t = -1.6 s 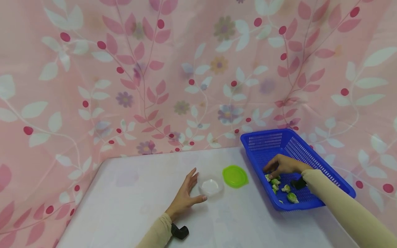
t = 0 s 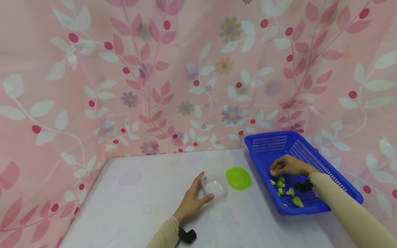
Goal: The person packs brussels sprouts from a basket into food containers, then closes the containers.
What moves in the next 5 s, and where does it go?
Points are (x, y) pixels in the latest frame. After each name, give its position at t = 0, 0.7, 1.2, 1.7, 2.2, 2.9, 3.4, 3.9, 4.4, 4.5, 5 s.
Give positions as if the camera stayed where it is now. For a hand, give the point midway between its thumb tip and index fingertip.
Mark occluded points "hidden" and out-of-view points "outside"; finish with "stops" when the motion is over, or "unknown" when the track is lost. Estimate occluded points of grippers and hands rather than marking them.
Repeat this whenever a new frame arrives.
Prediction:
small green brussels sprout: (272, 172) (269, 156) (256, 147) (236, 150) (226, 157) (216, 161) (210, 172) (210, 177) (209, 181) (209, 180) (209, 184)
right hand: (271, 174) (269, 156) (255, 146) (236, 149) (224, 158) (214, 161) (208, 173) (208, 178) (206, 182) (206, 182) (206, 186)

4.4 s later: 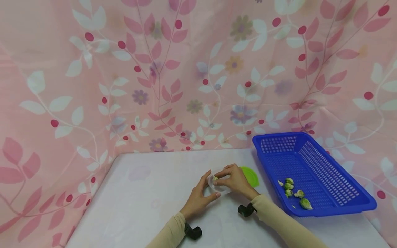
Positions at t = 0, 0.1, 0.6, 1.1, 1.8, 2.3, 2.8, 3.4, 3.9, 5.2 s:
right hand: (213, 180) (213, 181) (212, 184) (212, 183) (214, 181) (234, 166) (266, 158) (287, 178) stops

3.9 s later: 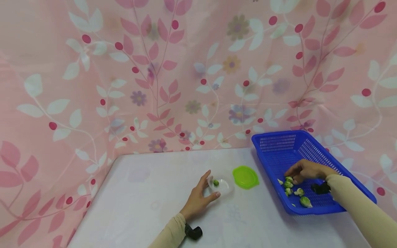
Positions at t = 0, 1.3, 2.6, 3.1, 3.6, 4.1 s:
pale green brussels sprout: (289, 179) (290, 176) (287, 174) (286, 164) (282, 157) (275, 154)
right hand: (290, 180) (290, 177) (287, 178) (283, 167) (281, 159) (274, 156)

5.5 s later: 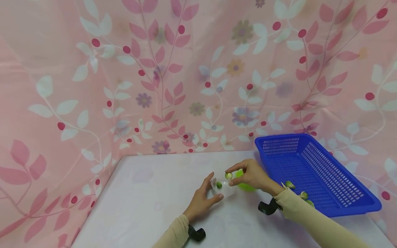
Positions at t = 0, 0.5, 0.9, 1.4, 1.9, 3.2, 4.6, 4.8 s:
pale green brussels sprout: (228, 176) (223, 180) (224, 181) (225, 181) (224, 184) stops
right hand: (226, 179) (221, 183) (222, 184) (223, 184) (222, 186) (222, 180) (274, 168) (278, 178)

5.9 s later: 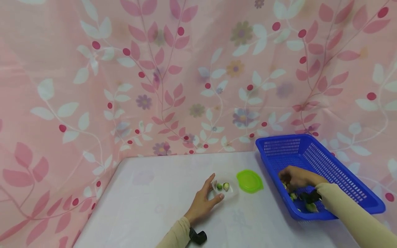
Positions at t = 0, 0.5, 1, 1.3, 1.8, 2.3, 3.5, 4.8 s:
brussels sprout with white stem: (285, 185) (284, 184) (284, 183) (284, 182) (278, 175) (275, 163) (249, 161) (225, 178)
right hand: (286, 190) (283, 188) (281, 187) (281, 187) (276, 178) (274, 166) (247, 163) (224, 181)

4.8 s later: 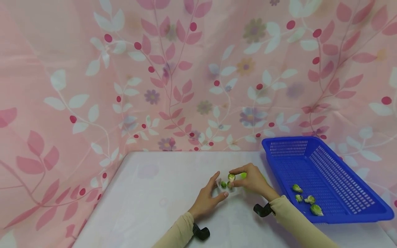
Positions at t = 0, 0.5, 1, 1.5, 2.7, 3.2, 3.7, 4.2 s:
brussels sprout with white stem: (231, 177) (230, 177) (227, 180) (227, 181) (234, 185) stops
right hand: (229, 179) (228, 179) (225, 182) (226, 183) (228, 182) (229, 180) (246, 174) (281, 163)

